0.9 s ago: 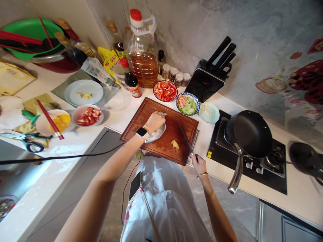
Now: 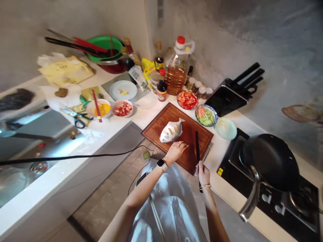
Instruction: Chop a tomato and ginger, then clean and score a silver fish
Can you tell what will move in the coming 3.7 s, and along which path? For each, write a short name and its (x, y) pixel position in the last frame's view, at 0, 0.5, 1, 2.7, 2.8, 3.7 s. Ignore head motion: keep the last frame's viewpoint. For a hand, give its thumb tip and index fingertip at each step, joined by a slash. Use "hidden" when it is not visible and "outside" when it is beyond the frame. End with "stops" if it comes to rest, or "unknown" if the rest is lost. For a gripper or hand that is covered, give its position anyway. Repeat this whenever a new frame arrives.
black kitchen knife: (198, 153) (165, 138) (151, 127) (194, 145) stops
chunk of ginger root: (133, 138) (110, 135) (95, 133) stops
left hand: (185, 148)/(186, 146) (110, 136)/(112, 134) (94, 104)/(96, 100) (160, 126)/(163, 127) (156, 126)/(158, 128) (178, 122)/(177, 122)
right hand: (200, 161)/(196, 168) (169, 149)/(169, 157) (152, 137)/(151, 145) (194, 153)/(187, 157) stops

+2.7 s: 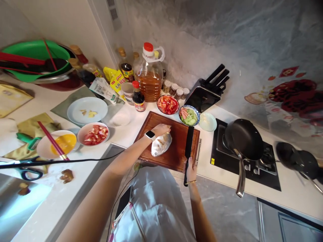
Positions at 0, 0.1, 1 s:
left hand: (150, 142)/(152, 142) (146, 144)/(148, 145) (166, 130)/(165, 131)

